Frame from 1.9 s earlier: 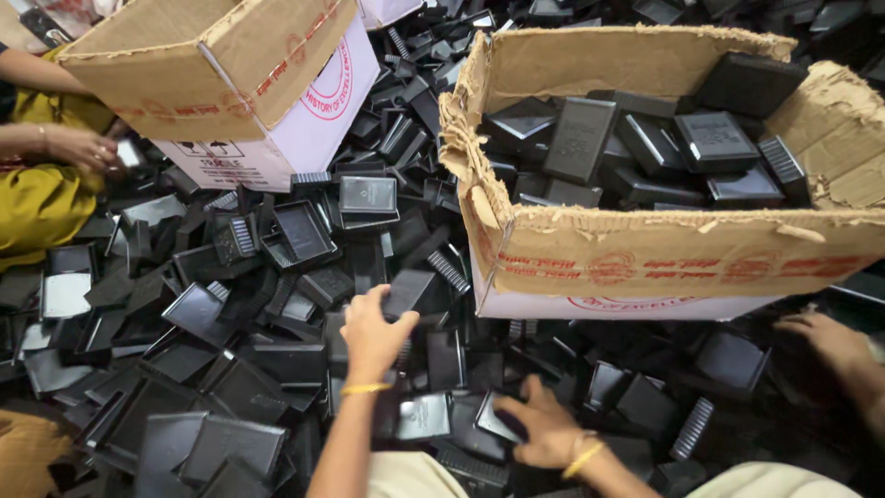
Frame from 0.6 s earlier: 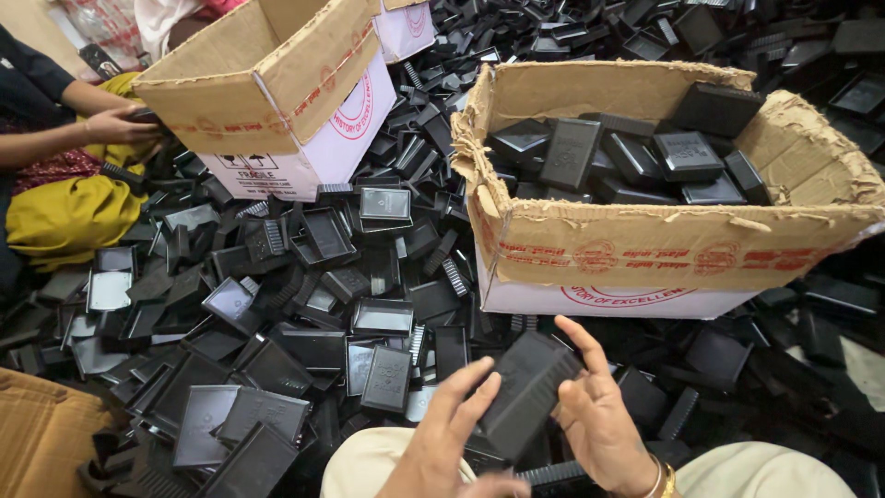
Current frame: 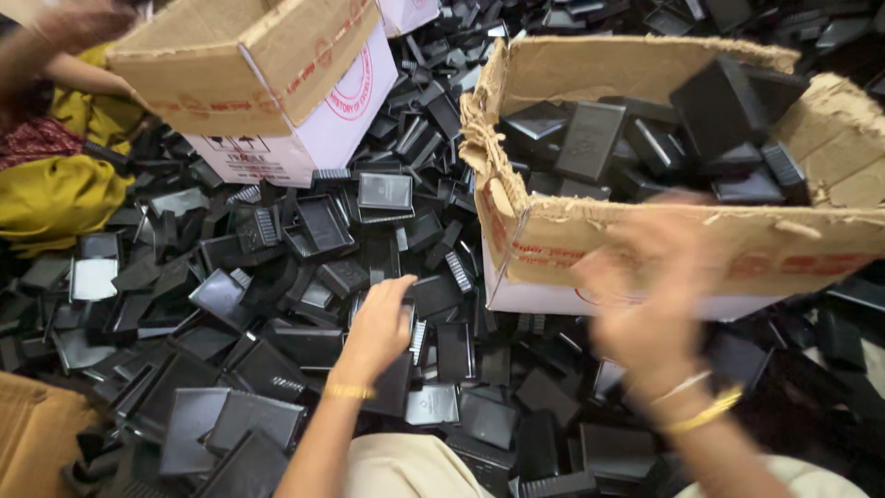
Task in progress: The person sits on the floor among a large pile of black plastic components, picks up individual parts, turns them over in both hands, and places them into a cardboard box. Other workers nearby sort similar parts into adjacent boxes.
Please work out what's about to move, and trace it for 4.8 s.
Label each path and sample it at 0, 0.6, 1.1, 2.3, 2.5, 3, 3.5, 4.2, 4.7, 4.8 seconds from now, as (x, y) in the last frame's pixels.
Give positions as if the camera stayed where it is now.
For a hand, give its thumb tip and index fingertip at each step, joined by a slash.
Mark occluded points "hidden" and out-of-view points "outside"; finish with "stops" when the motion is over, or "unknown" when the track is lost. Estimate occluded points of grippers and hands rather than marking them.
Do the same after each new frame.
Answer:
black plastic case: (719, 108) (740, 127) stops
black plastic case: hidden (336, 300) (442, 382) (448, 396) (435, 412) (463, 396) (765, 49) hidden hidden hidden
black plastic case: hidden hidden hidden hidden hidden hidden hidden (456, 352) (497, 402) (499, 411)
left hand: (405, 310)/(413, 275) (335, 300)/(313, 291) (438, 421)/(407, 388) (450, 464)/(421, 410) (441, 469)/(406, 431) (437, 431)/(427, 387) (377, 303)/(379, 297) (421, 296)/(421, 271) (473, 464)/(483, 397) (478, 476)/(489, 408)
right hand: (578, 265)/(618, 233) (368, 395)/(383, 345) (473, 420)/(484, 351) (466, 443)/(482, 323) (455, 470)/(485, 321) (485, 409)/(486, 325) (620, 215)/(661, 193) (452, 382)/(454, 342) (531, 458)/(533, 353) (537, 468)/(540, 358)

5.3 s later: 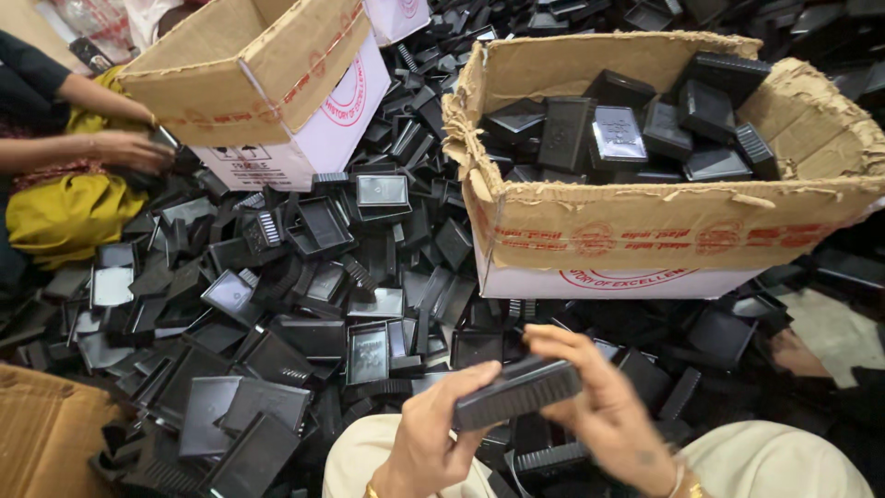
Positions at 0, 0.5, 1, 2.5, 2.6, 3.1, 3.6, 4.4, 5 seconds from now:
black plastic case: (516, 393) (792, 96) (782, 139) hidden hidden hidden hidden hidden hidden
black plastic case: hidden hidden (467, 459) (535, 407) (535, 408) (552, 395) hidden hidden hidden
black plastic case: hidden hidden hidden hidden hidden hidden hidden (488, 406) (508, 406)
left hand: (501, 416)/(495, 364) (399, 337)/(367, 317) (398, 323)/(401, 284) (535, 456)/(532, 382) (538, 462)/(532, 385) (539, 423)/(527, 367) (474, 371)/(474, 367) (489, 379)/(487, 348) (500, 442)/(457, 361)
right hand: (541, 405)/(541, 347) (503, 360)/(509, 326) outside/(476, 479) (559, 454)/(562, 359) (559, 463)/(558, 360) (575, 428)/(579, 352) (584, 290)/(595, 267) (459, 464)/(465, 433) (555, 479)/(562, 381)

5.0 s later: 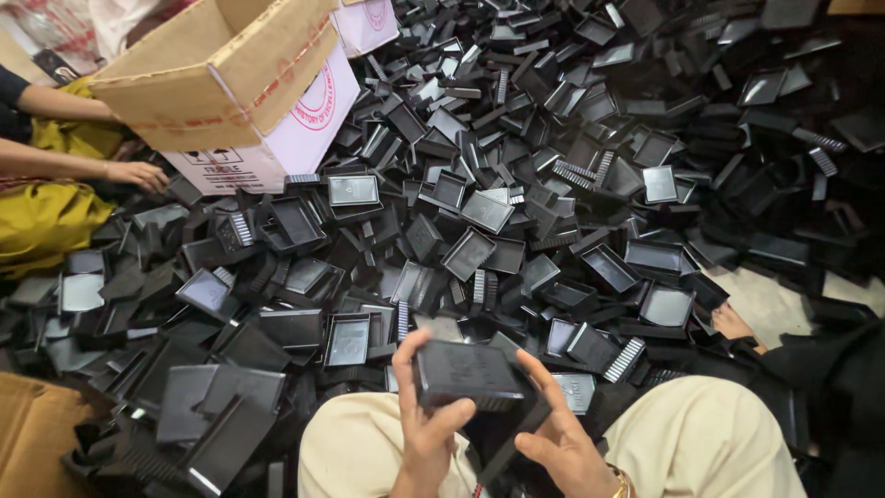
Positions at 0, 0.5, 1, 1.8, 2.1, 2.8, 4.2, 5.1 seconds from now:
black plastic case: (473, 379) (514, 437) (520, 441) (541, 443) (552, 429) outside hidden hidden
black plastic case: hidden hidden hidden hidden hidden hidden (514, 325) (674, 377)
left hand: (464, 408)/(425, 340) outside/(475, 416) outside/(500, 429) outside/(532, 431) (540, 470)/(523, 419) (562, 395)/(556, 377) (537, 429)/(518, 377) (581, 378)/(573, 345)
right hand: (517, 443)/(524, 357) (560, 485)/(564, 370) (556, 493)/(555, 373) (568, 468)/(556, 379) (582, 438)/(576, 395) outside/(643, 472) (518, 347)/(528, 335) (721, 385)/(736, 328)

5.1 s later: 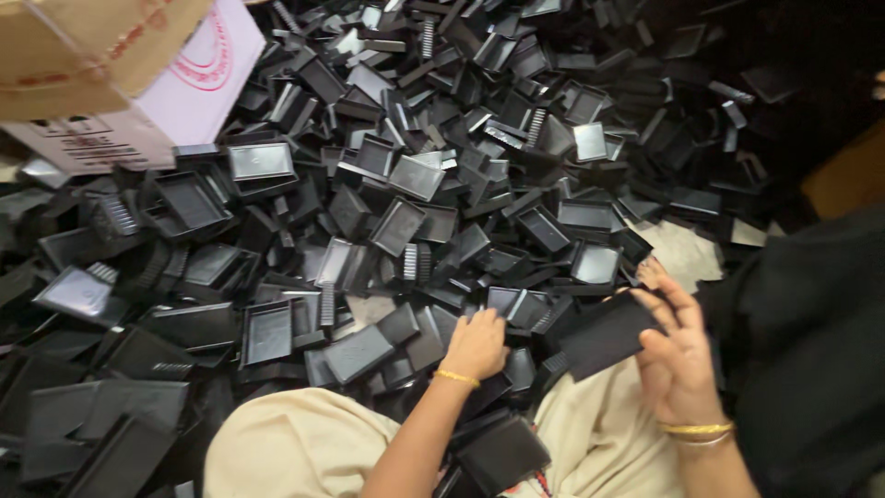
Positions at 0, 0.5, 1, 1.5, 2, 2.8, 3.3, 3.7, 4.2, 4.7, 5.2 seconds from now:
black plastic case: (606, 335) (524, 365) (543, 377) (520, 454) (559, 455) outside outside outside hidden hidden hidden
black plastic case: hidden hidden hidden hidden (387, 310) (493, 433) (350, 409) (374, 420) (487, 438) (490, 442) (522, 416)
left hand: (520, 344)/(511, 312) (527, 395)/(509, 357) (540, 442)/(532, 363) (410, 345)/(396, 315) (400, 320)/(388, 294) (476, 430)/(466, 404) (329, 377)/(354, 349) (349, 390)/(377, 355) (507, 491)/(491, 423) (504, 492)/(493, 432) (481, 463)/(475, 398)
right hand: (648, 338)/(660, 282) (558, 363)/(565, 316) (581, 345)/(574, 309) (532, 453)/(529, 423) (568, 494)/(557, 417) outside/(524, 476) (497, 430)/(506, 398) (516, 439)/(512, 408) outside/(521, 371) outside/(532, 385) (548, 425)/(545, 354)

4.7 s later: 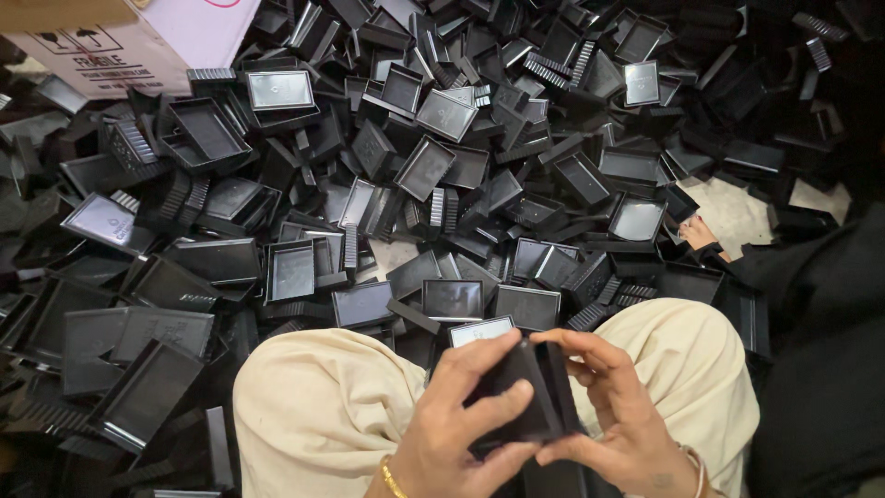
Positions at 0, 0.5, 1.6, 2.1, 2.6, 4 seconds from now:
torn cardboard box: hidden hidden (624, 76) (624, 76) (624, 76) (611, 26)
black plastic case: (514, 394) (549, 371) (550, 468) (580, 391) (523, 366) hidden
black plastic case: hidden hidden (495, 378) (504, 376) (522, 330) hidden
left hand: (527, 443)/(521, 385) (505, 414)/(504, 350) (501, 377)/(491, 334) (514, 382)/(515, 333) (503, 366)/(486, 293) (489, 339)/(514, 292)
right hand: (541, 464)/(562, 341) (574, 382)/(575, 311) outside/(539, 407) (584, 416)/(577, 361) (510, 428)/(535, 350) (473, 124)/(479, 63)

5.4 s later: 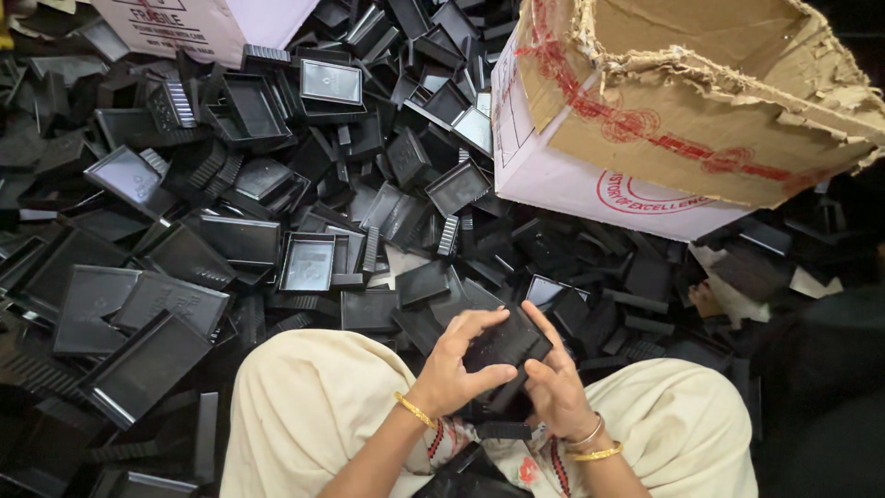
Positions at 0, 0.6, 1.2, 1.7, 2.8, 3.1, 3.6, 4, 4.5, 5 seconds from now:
black plastic case: (505, 353) (525, 330) (767, 56) hidden hidden hidden hidden hidden hidden hidden
black plastic case: hidden hidden (536, 361) (508, 331) (502, 318) (521, 334) (548, 320) (783, 23) hidden hidden
black plastic case half: hidden hidden hidden hidden hidden hidden hidden (532, 343) (505, 340) (508, 312)
left hand: (510, 374)/(503, 315) (509, 368)/(503, 322) (521, 347)/(516, 326) (516, 356)/(496, 310) (504, 349)/(494, 296) (510, 381)/(509, 315) (526, 356)/(514, 313) (487, 312)/(485, 290) (475, 341)/(471, 315) (486, 299)/(486, 270)
right hand: (529, 363)/(525, 306) (550, 333)/(537, 310) (656, 168)/(674, 160) (551, 287)/(559, 272) (522, 341)/(527, 307) (542, 363)/(549, 286) (579, 330)/(563, 288) (715, 122)/(755, 97) (497, 358)/(513, 333) (550, 301)/(514, 273)

